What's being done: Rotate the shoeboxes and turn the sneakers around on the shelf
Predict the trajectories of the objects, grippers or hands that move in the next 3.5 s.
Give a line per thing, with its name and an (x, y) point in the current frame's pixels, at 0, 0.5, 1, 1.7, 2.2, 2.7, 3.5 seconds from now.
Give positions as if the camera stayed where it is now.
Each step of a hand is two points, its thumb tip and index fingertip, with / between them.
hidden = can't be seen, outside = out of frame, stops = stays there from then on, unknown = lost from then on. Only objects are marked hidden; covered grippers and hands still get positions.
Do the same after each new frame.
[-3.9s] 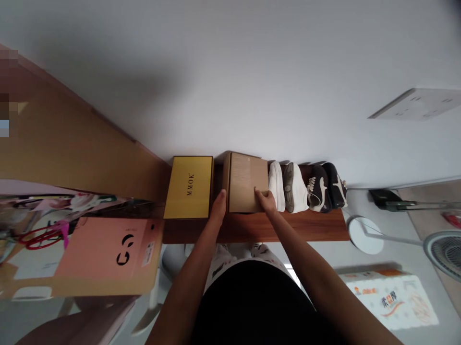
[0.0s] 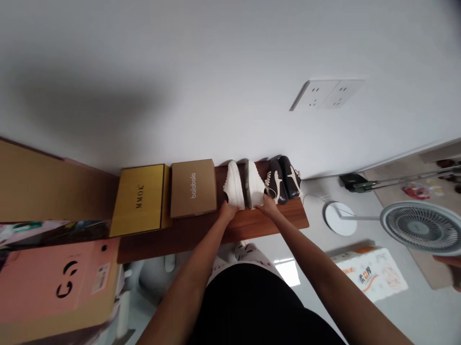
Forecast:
black sneaker with cream stripe: (276, 182) (276, 182) (276, 182) (275, 180) (273, 178) (273, 176) (265, 183)
black sneaker with cream stripe: (291, 178) (291, 178) (291, 178) (291, 175) (296, 174) (291, 174) (281, 181)
left hand: (239, 209)/(232, 202) (240, 206)/(238, 202) (239, 202)/(239, 202) (280, 207)/(274, 199) (282, 201)/(280, 196) (282, 193)/(281, 191) (152, 234)/(154, 236)

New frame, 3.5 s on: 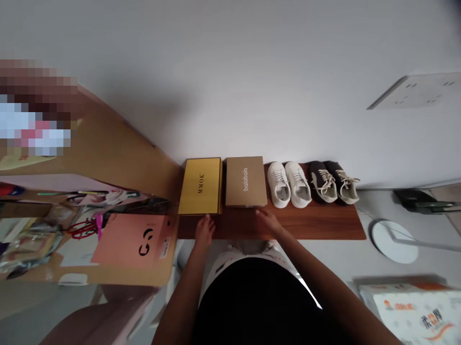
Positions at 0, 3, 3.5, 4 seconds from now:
left hand: (209, 217)/(209, 219) (335, 198)/(336, 197) (333, 194)/(325, 190) (269, 228)/(268, 226)
right hand: (258, 213)/(259, 213) (339, 195)/(336, 195) (355, 190)/(346, 195) (320, 219)/(316, 218)

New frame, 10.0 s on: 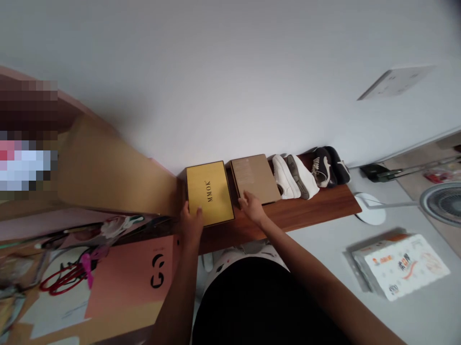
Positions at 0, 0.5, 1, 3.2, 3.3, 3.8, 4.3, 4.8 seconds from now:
left hand: (201, 207)/(190, 202) (245, 189)/(239, 187) (244, 189)/(242, 189) (251, 201)/(243, 198) (250, 199)/(242, 196) (247, 195)/(238, 193) (246, 195)/(237, 192) (295, 197)/(283, 191)
right hand: (240, 200)/(241, 193) (271, 185)/(273, 179) (270, 185)/(274, 184) (285, 192)/(281, 188) (282, 191)/(276, 189) (274, 189)/(270, 189) (272, 189)/(269, 187) (311, 192)/(312, 183)

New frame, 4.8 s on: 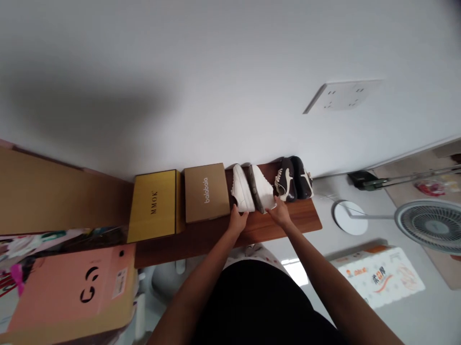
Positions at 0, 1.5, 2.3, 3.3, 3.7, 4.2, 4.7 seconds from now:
left hand: (248, 213)/(240, 204) (249, 205)/(249, 205) (289, 203)/(284, 196) (289, 195)/(288, 194) (292, 197)/(289, 192) (208, 240)/(209, 247) unknown
right hand: (268, 207)/(272, 197) (261, 203)/(258, 202) (303, 196)/(306, 194) (300, 196)/(299, 196) (298, 196)/(299, 191) (244, 239)/(244, 237) (213, 216)/(223, 215)

